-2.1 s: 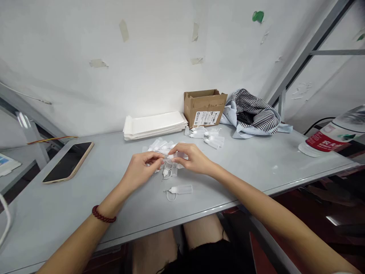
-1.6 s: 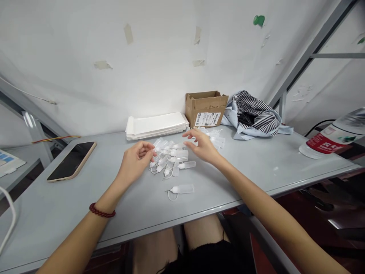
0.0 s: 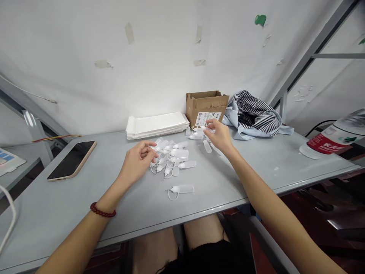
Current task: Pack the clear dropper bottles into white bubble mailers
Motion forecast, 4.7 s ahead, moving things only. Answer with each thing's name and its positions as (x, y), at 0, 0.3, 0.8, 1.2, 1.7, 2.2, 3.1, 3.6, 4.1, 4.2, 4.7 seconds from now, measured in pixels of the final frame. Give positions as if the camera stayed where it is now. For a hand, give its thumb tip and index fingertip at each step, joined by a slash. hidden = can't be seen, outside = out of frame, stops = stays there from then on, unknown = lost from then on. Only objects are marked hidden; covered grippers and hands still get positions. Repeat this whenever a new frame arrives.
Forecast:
clear dropper bottle: (208, 130) (201, 128) (186, 146) (181, 153) (181, 154) (180, 154) (179, 156) stops
left hand: (154, 153)/(156, 148) (155, 153)/(156, 147) (162, 149)/(162, 146) (166, 154)/(167, 157) (166, 155)/(168, 157) (167, 156)/(168, 158) (167, 159)/(170, 163) (167, 158)/(170, 159) (166, 159)/(167, 162) stops
right hand: (206, 131)/(205, 123) (200, 125)/(198, 123) (184, 142)/(179, 143) (179, 150)/(175, 151) (179, 151)/(175, 152) (179, 152)/(176, 153) (176, 153)/(177, 149) (177, 152)/(178, 148) (176, 154)/(177, 151) stops

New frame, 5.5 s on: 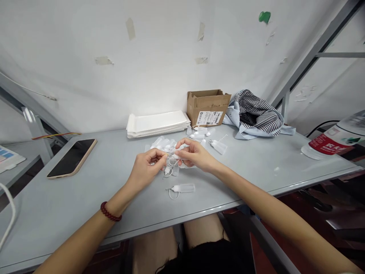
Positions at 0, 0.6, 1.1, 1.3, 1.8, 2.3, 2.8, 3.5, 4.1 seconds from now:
clear dropper bottle: (204, 142) (204, 142) (204, 142) (204, 142) (204, 142) (204, 142) (203, 143) (186, 144) (180, 152)
left hand: (169, 157)/(168, 161) (168, 158)/(169, 163) (168, 154)/(167, 162) (171, 157)/(168, 164) (171, 159)/(169, 164) (154, 146)/(152, 151) (154, 147)/(153, 150) (167, 154)/(167, 155) (163, 149)/(161, 150)
right hand: (174, 151)/(178, 149) (174, 152)/(178, 150) (175, 151)/(179, 150) (174, 152)/(179, 151) (173, 153)/(178, 154) (207, 130)/(208, 132) (200, 145)/(201, 139) (179, 147)/(181, 141) (176, 156)/(176, 151)

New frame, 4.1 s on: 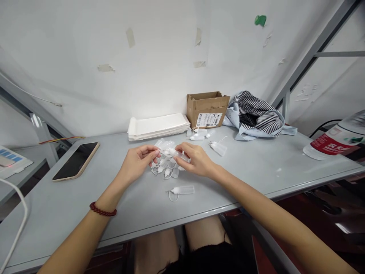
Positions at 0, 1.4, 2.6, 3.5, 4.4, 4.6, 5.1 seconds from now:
clear dropper bottle: (178, 155) (180, 161) (181, 158) (180, 159) (180, 160) (179, 157) (176, 152)
left hand: (162, 151)/(161, 152) (167, 162)/(171, 164) (166, 158)/(170, 157) (169, 160)/(172, 162) (171, 163)/(174, 165) (167, 158)/(170, 159) (164, 151)/(164, 154)
right hand: (175, 158)/(176, 154) (178, 165)/(179, 164) (180, 161)/(180, 160) (177, 163)/(179, 161) (178, 164)/(182, 162) (177, 160)/(179, 159) (176, 154)/(174, 149)

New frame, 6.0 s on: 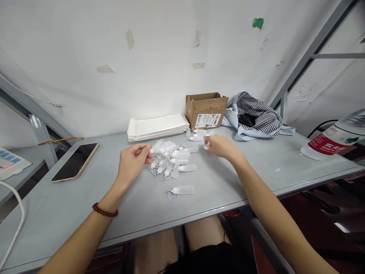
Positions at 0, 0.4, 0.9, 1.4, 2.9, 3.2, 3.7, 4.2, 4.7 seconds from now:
clear dropper bottle: (209, 148) (194, 143) (183, 155) (179, 158) (178, 161) stops
left hand: (152, 147)/(153, 149) (163, 153)/(163, 155) (166, 154)/(166, 157) (165, 155)/(165, 158) (167, 160)/(169, 161) (168, 160)/(170, 162) (168, 161)/(170, 163) (170, 162)/(171, 165) (171, 163)/(173, 166)
right hand: (210, 149)/(206, 146) (193, 140)/(191, 136) (183, 151)/(178, 150) (178, 156)/(174, 155) (177, 158)/(175, 158) stops

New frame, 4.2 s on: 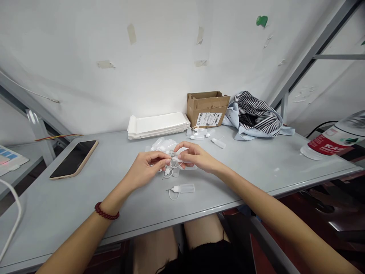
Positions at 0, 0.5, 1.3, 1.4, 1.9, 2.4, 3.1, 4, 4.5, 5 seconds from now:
clear dropper bottle: (181, 159) (180, 159) (179, 157) (178, 156) (178, 154) (177, 155) (180, 148) (177, 154) (177, 156) hidden
left hand: (171, 161)/(172, 164) (172, 161)/(174, 164) (170, 158)/(170, 162) (168, 156)/(167, 160) (166, 154)/(165, 159) (166, 156)/(165, 161) (164, 153)/(166, 153) (165, 156)/(165, 160) (167, 158)/(167, 162) (166, 156)/(164, 160)
right hand: (178, 158)/(176, 153) (177, 159)/(176, 155) (175, 154)/(176, 154) (175, 153)/(176, 154) (177, 152)/(178, 152) (175, 152)/(177, 153) (179, 145)/(180, 147) (176, 153)/(176, 153) (175, 154)/(176, 154) (211, 135)/(214, 130)

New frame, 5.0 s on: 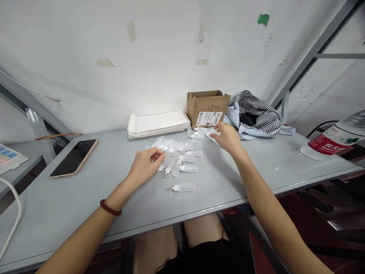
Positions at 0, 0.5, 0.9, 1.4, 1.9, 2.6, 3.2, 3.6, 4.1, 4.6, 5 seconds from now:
clear dropper bottle: (215, 139) (211, 141) (191, 137) (187, 140) (184, 146) (183, 153) (183, 155) (181, 156) stops
left hand: (166, 155)/(164, 159) (161, 150)/(159, 159) (165, 152)/(164, 156) (172, 157)/(170, 152) (169, 154)/(167, 159) (169, 156)/(172, 161) (169, 156)/(172, 159) (168, 157)/(173, 162) (168, 162)/(174, 165) (169, 160)/(174, 165) (169, 161)/(175, 162)
right hand: (211, 134)/(214, 130) (214, 145)/(211, 142) (193, 140)/(190, 133) (191, 142)/(187, 133) (185, 146)/(181, 140) (184, 149)/(178, 152) (183, 151)/(178, 154) (181, 153)/(178, 154) (178, 158)/(179, 159) stops

